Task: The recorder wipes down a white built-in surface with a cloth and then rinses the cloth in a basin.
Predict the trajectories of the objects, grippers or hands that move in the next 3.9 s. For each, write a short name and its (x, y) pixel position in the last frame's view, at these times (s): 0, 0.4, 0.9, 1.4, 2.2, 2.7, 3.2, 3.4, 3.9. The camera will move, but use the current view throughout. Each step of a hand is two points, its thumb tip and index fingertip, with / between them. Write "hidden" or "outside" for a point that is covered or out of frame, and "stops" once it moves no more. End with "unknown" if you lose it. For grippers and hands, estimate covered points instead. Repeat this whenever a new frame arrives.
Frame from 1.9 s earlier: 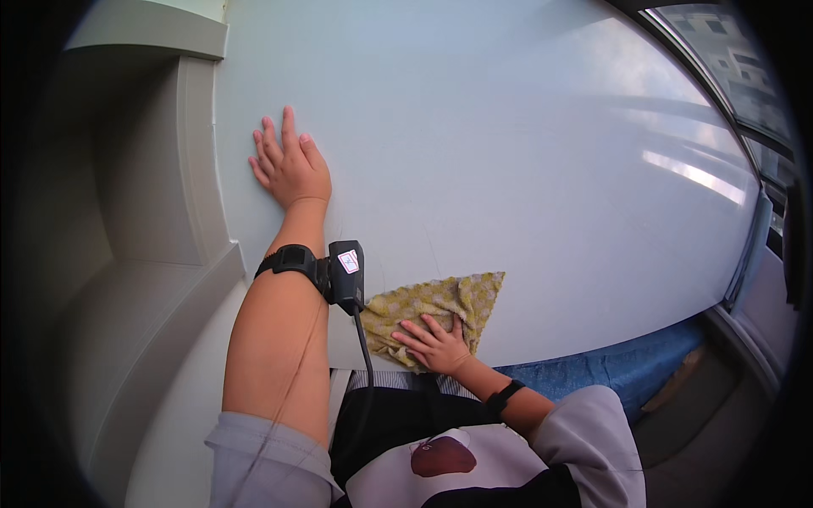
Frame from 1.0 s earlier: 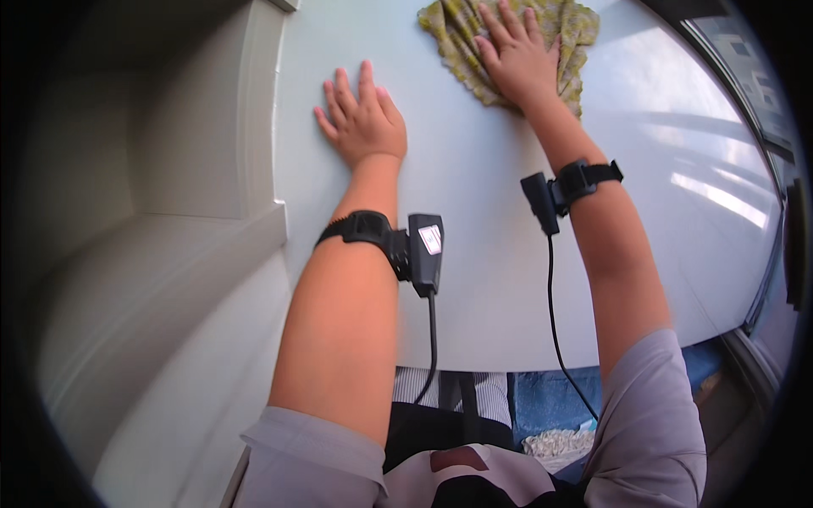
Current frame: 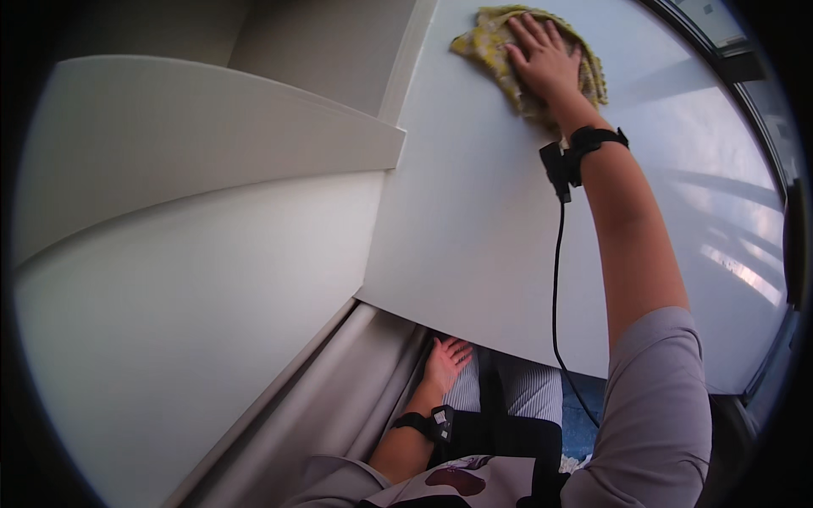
yellow checkered cloth: (531, 63) (526, 75) (453, 277) (536, 333) (672, 142) (610, 228) (633, 167) (643, 82) (691, 133)
left hand: (434, 334)/(458, 332) (432, 332)/(454, 325) (414, 336)/(438, 322) (444, 299)/(461, 290) (434, 341)/(451, 330) (443, 337)/(460, 326) (456, 338)/(474, 328) (453, 338)/(469, 330) (449, 345)/(468, 336)
right hand: (510, 42)/(513, 14) (488, 67)/(494, 36) (441, 330)/(423, 309) (523, 332)/(531, 311) (672, 122)/(685, 104) (574, 253)/(580, 220) (619, 150)/(633, 122) (639, 63)/(644, 41) (690, 127)/(702, 111)

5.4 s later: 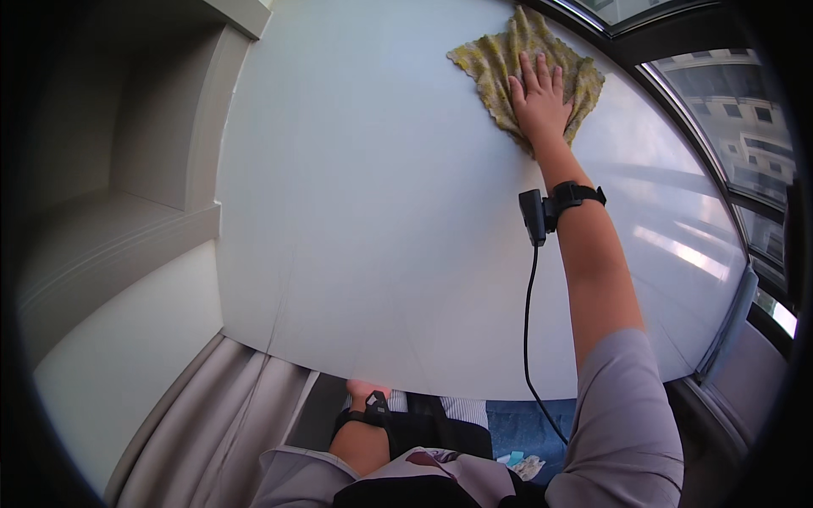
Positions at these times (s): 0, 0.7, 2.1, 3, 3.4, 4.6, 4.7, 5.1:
yellow checkered cloth: (527, 79) (420, 217) (439, 259) (408, 351) (414, 342) (474, 299) (480, 285) (529, 59)
left hand: (351, 350)/(366, 334) (353, 349)/(368, 334) (316, 353)/(336, 338) (349, 342)/(364, 327) (361, 334)/(378, 321) (356, 344)/(369, 333) stops
right hand: (501, 84)/(512, 58) (400, 179)/(402, 143) (436, 257)/(429, 228) (393, 374)/(387, 356) (397, 355)/(384, 337) (455, 295)/(467, 277) (464, 273)/(477, 252) (514, 30)/(532, 9)

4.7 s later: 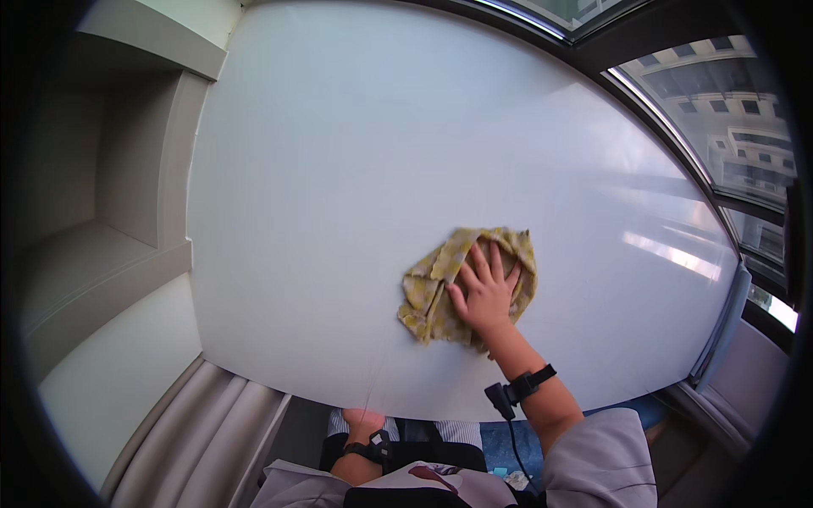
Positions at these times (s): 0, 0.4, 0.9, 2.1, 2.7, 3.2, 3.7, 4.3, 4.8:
yellow checkered cloth: (469, 286) (477, 73) (551, 191) (468, 320) (446, 389) (514, 322) (477, 393) (538, 268) (559, 229)
left hand: (350, 382)/(363, 368) (347, 386)/(359, 372) (345, 390)/(357, 376) (333, 371)/(345, 359) (346, 369)/(360, 356) (354, 376)/(369, 358) (392, 384)/(382, 371) (376, 392)/(367, 383) (344, 388)/(355, 377)
right hand: (451, 277)/(460, 255) (462, 50)/(474, 30) (540, 188)/(552, 165) (448, 319)/(460, 294) (431, 395)/(439, 378) (494, 314)/(508, 293) (447, 399)/(457, 384) (531, 252)/(543, 235) (562, 204)/(574, 190)

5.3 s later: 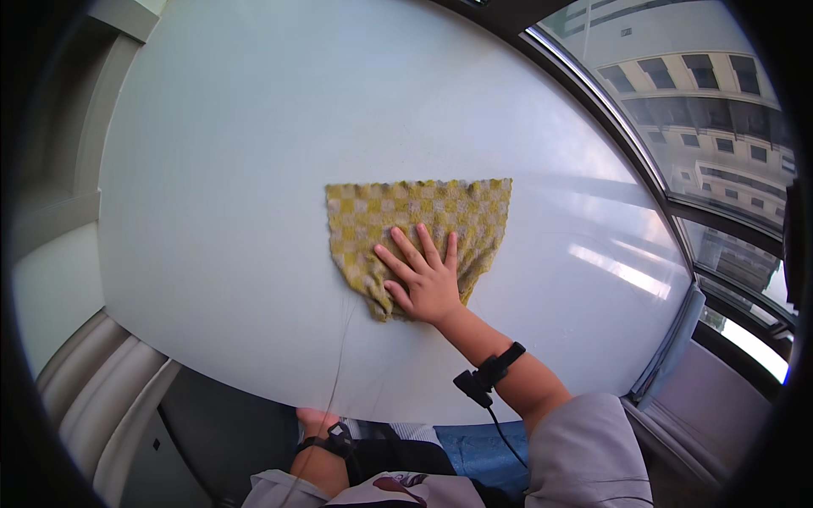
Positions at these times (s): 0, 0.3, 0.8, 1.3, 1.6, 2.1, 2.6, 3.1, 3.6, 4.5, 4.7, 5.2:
yellow checkered cloth: (417, 241) (459, 136) (558, 145) (529, 245) (517, 272) (539, 101) (532, 137) (594, 137) (589, 86) (580, 128) (576, 109) outside
left hand: (301, 382)/(313, 365) (304, 385)/(315, 368) (303, 391)/(314, 375) (310, 384)/(318, 371) (349, 344)/(365, 326) (386, 286)/(399, 270) (404, 263)/(417, 250) (454, 213)/(469, 208) (507, 204)/(514, 184) (492, 256)/(498, 236) (492, 259)/(500, 239) (476, 273)/(486, 249)
right hand: (393, 268)/(388, 231) (446, 117)/(458, 86) (558, 132)/(574, 118) (508, 250)/(527, 224) (498, 296)/(505, 264) (515, 88)/(519, 69) (507, 164)/(504, 124) (611, 177)/(589, 139) (568, 82)/(562, 56) (569, 157)/(559, 126) (554, 108)/(546, 81) outside

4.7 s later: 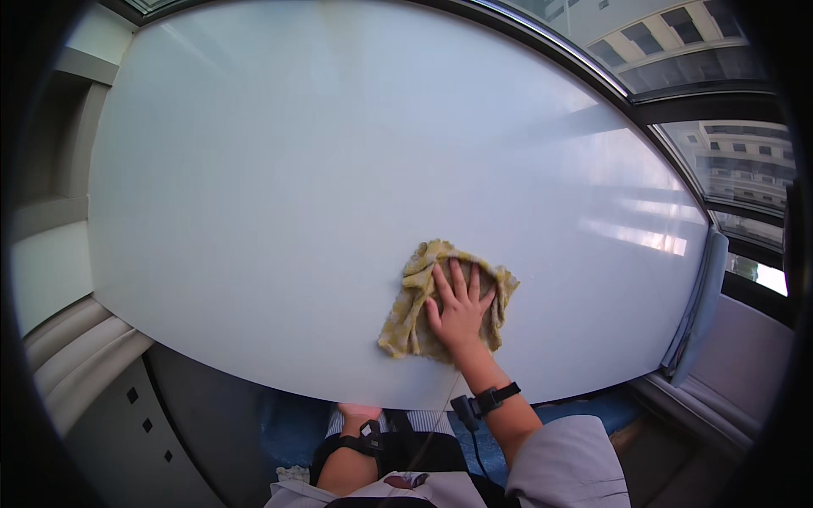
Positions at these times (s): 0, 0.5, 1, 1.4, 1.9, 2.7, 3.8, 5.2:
yellow checkered cloth: (448, 302) (493, 94) (491, 140) (467, 334) (452, 376) (376, 361) (349, 291) (503, 189)
left hand: (346, 374)/(361, 359) (333, 378)/(349, 361) (333, 380)/(349, 364) (335, 374)/(350, 361) (338, 367)/(354, 357) (315, 366)/(332, 354) (287, 383)/(302, 367) (361, 389)/(371, 375)
right hand: (427, 295)/(434, 264) (479, 67)/(488, 46) (484, 134)/(495, 108) (443, 349)/(454, 324) (436, 371)/(447, 351) (335, 374)/(340, 354) (298, 316)/(295, 289) (479, 176)/(481, 149)

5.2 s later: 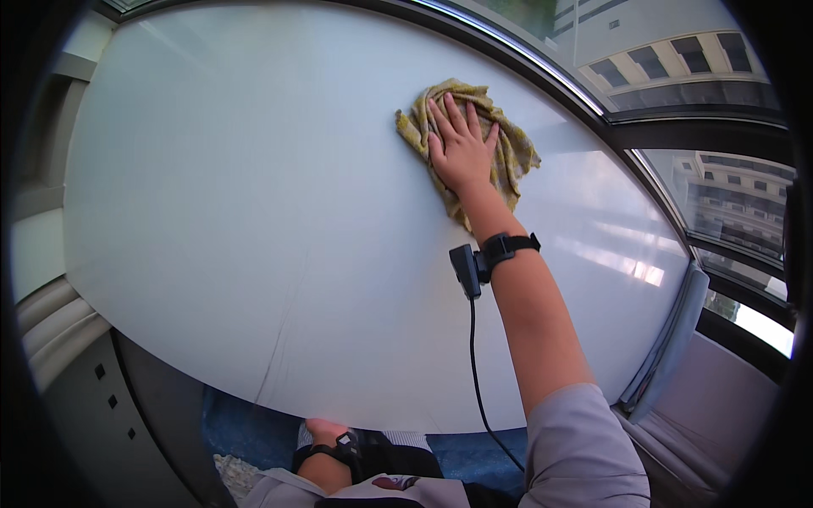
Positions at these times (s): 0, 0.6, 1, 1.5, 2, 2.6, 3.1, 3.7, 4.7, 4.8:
yellow checkered cloth: (467, 149) (536, 162) (443, 214) (467, 170) (438, 244) (416, 84) (344, 229) (426, 303) (363, 384) (340, 375)
right hand: (435, 133)/(435, 100) (512, 158)/(526, 136) (438, 180)/(449, 147) (460, 144)/(468, 115) (439, 249)/(449, 218) (360, 70)/(369, 44) (310, 278)/(298, 248) (428, 311)/(420, 286) (324, 412)/(312, 400) (300, 403)/(286, 391)

